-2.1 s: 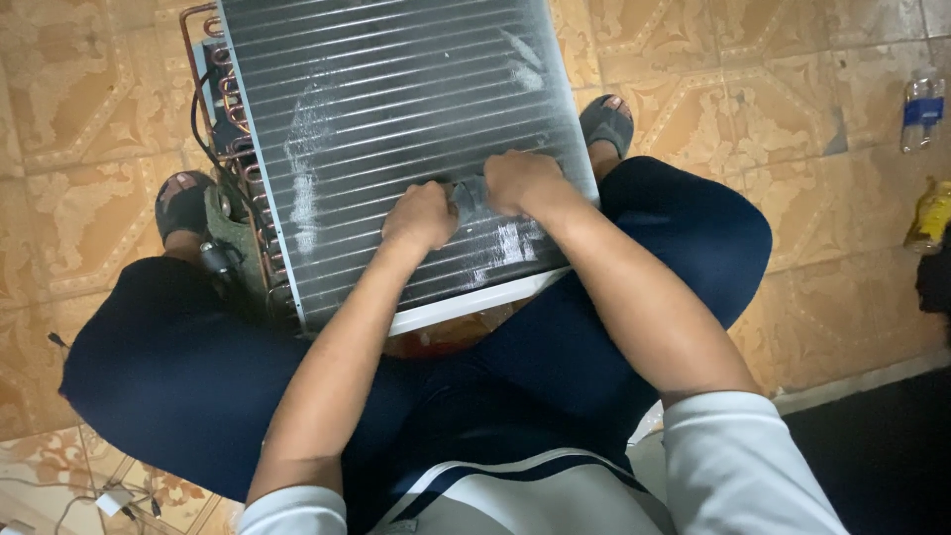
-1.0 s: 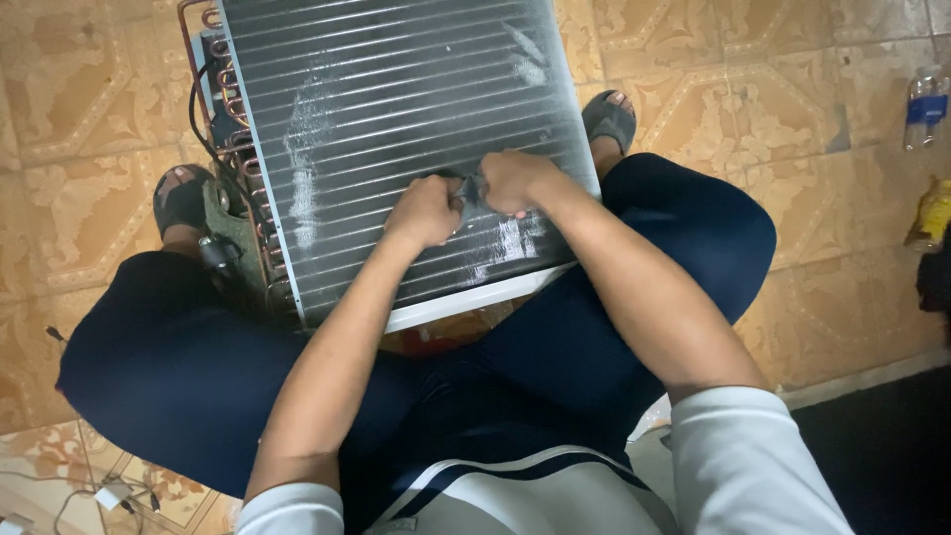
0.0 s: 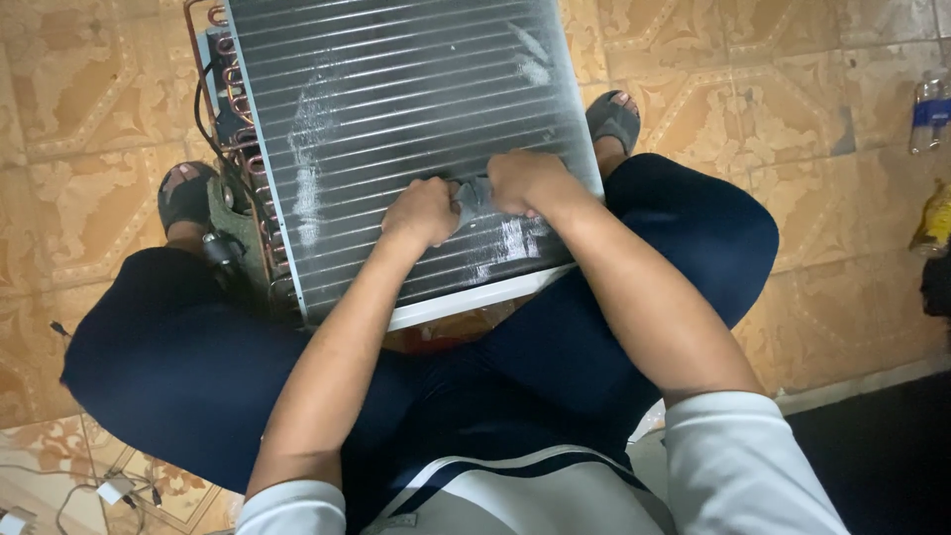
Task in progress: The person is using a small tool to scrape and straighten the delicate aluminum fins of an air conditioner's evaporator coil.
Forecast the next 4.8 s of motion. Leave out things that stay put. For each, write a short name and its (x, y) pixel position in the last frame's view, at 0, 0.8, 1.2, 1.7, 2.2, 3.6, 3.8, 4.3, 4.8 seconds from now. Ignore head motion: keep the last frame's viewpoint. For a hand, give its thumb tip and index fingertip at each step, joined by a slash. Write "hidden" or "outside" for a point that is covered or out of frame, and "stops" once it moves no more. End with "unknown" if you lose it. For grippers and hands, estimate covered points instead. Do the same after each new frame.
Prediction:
gray flat scraper with white band: (462, 201) (464, 208) (465, 210) (466, 212) (463, 210) (477, 208) (478, 213) (455, 200) (465, 210)
left hand: (454, 210)/(450, 209) (453, 220)/(447, 230) (456, 218)/(449, 223) (459, 215)/(458, 205) (456, 215)/(456, 205) (473, 218)/(469, 212) (474, 213)/(473, 205) (444, 204)/(446, 200) (455, 213)/(452, 208)

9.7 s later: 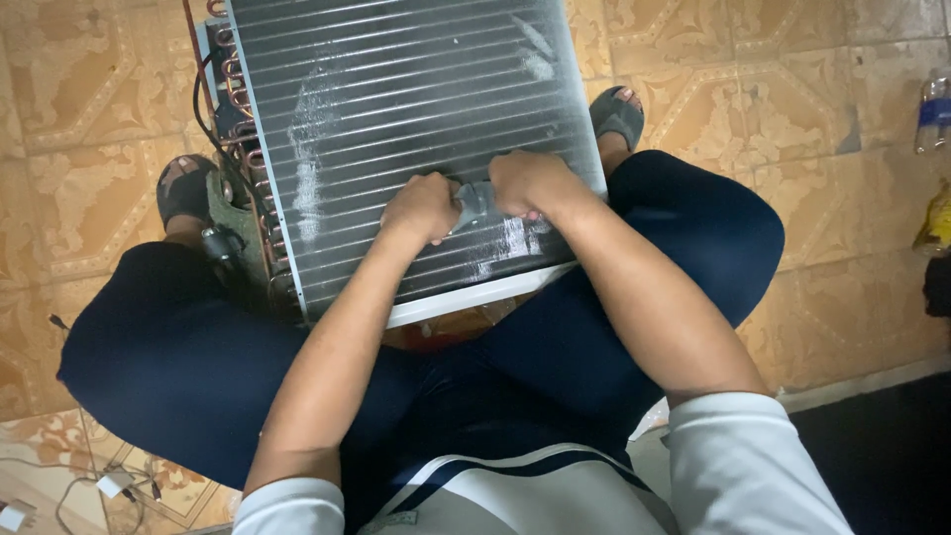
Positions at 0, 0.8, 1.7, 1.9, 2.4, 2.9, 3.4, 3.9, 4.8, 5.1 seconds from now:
small gray scraper blade: (484, 195) (493, 192) (494, 190) (491, 190) (491, 191) (491, 192) (491, 191) (492, 193) (518, 176) (518, 179)
left hand: (456, 209)/(449, 216) (459, 209)/(453, 210) (461, 210)/(458, 216) (464, 210)/(461, 214) (467, 209)/(461, 206) (468, 211)/(463, 215) (468, 208)/(462, 215) (467, 208)/(465, 207) (457, 197)/(456, 184) (459, 192)/(460, 179)
right hand: (518, 198)/(518, 212) (531, 197)/(531, 209) (524, 194)/(528, 210) (521, 193)/(527, 211) (522, 194)/(527, 207) (522, 195)/(526, 211) (526, 198)/(528, 209) (520, 198)/(524, 209) (555, 187)/(536, 179) (541, 195)/(534, 187)

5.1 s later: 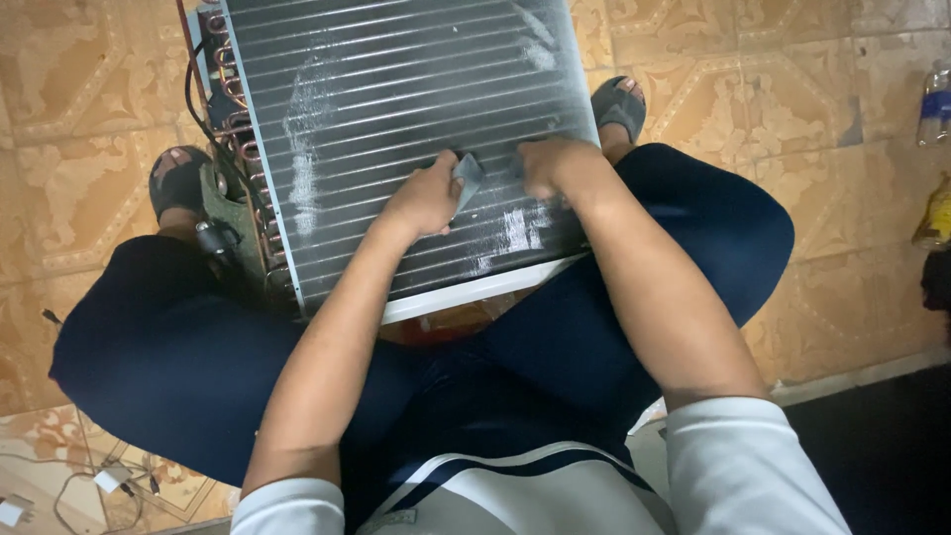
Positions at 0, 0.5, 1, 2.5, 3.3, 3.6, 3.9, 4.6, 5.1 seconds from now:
gray flat scraper with white band: (465, 181) (476, 212) (485, 224) (497, 241) (498, 240) (495, 240) (498, 239) (499, 237) (486, 228)
small gray scraper blade: (517, 171) (518, 193) (524, 195) (528, 197) stops
left hand: (456, 183)/(457, 170) (480, 214)/(475, 208) (498, 225)/(490, 215) (524, 231)/(517, 227) (524, 227)/(518, 223) (514, 218)/(515, 218) (516, 215)/(518, 216) (515, 216)/(519, 219) (505, 214)/(499, 217)
right hand: (541, 187)/(533, 178) (543, 222)/(527, 191) (539, 214)/(542, 211) (535, 213)/(549, 215) (532, 212)/(540, 208) (536, 209)/(535, 194) (533, 207)/(533, 196) (532, 212)/(533, 199) (536, 210)/(541, 200)

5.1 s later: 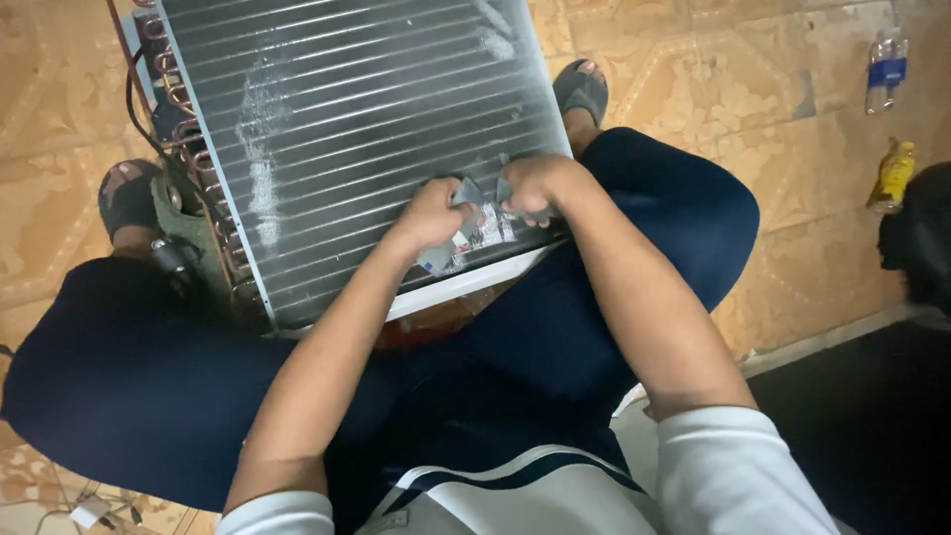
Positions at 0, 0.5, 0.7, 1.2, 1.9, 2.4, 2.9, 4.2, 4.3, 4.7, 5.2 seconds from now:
gray flat scraper with white band: (456, 226) (465, 233) (468, 236) (467, 235) (468, 237) (470, 238) (468, 241) (463, 239) (465, 242) stops
left hand: (475, 211)/(469, 213) (485, 222)/(486, 225) (484, 220)/(483, 222) (479, 217)/(480, 218) (494, 222)/(493, 224) (487, 220)/(492, 219) (483, 221)/(488, 222) (478, 221)/(482, 220) (484, 231)/(487, 226) (482, 228)/(484, 227) (480, 223)/(479, 216)
right hand: (507, 204)/(513, 192) (506, 207)/(511, 192) (505, 205)/(507, 190) (505, 207)/(519, 212) (505, 208)/(513, 205) (503, 207)/(501, 193) (500, 212)/(513, 230) (514, 210)/(524, 212) (508, 206)/(516, 204) (508, 214)/(523, 224) (510, 218)/(519, 230)

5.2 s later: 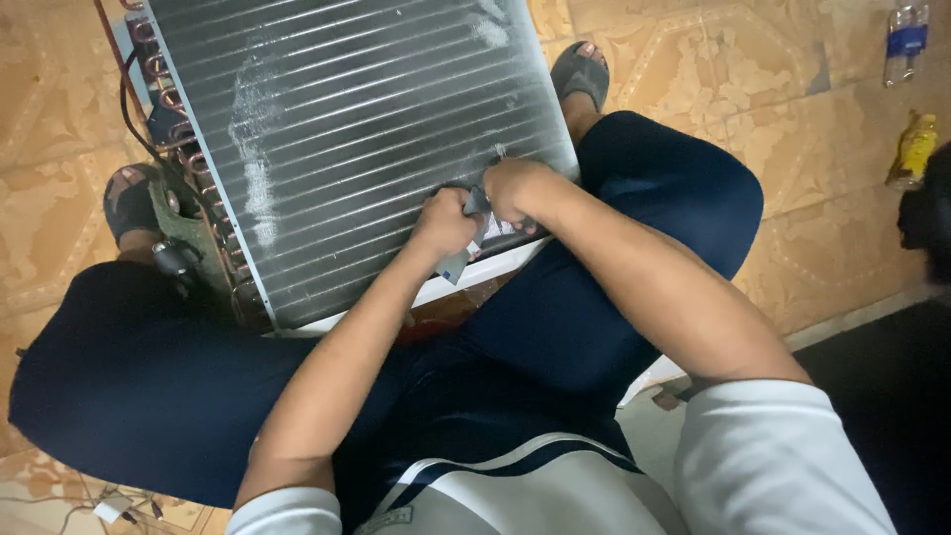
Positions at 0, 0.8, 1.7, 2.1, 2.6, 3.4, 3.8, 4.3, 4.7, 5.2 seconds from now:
gray flat scraper with white band: (470, 238) (469, 238) (463, 237) (441, 216) (459, 232) (463, 234) (463, 227) (464, 225) (463, 217) (440, 208)
small gray scraper blade: (484, 195) (488, 197) (485, 193) (491, 176) (484, 184) (479, 185) (479, 184) (482, 183) (484, 175) (484, 148)
left hand: (476, 218)/(475, 211) (483, 219)/(488, 221) (481, 218)/(480, 224) (455, 198)/(458, 199) (470, 215)/(467, 220) (472, 214)/(472, 216) (473, 207)/(466, 215) (486, 211)/(484, 215) (482, 192)/(480, 201) (453, 188)/(446, 185)
right hand: (506, 211)/(515, 223) (503, 204)/(512, 218) (493, 202)/(511, 221) (504, 189)/(520, 206) (505, 196)/(517, 215) (505, 197)/(510, 204) (507, 198)/(510, 205) (499, 192)/(506, 209) (506, 194)/(509, 204) (490, 157)/(504, 158)

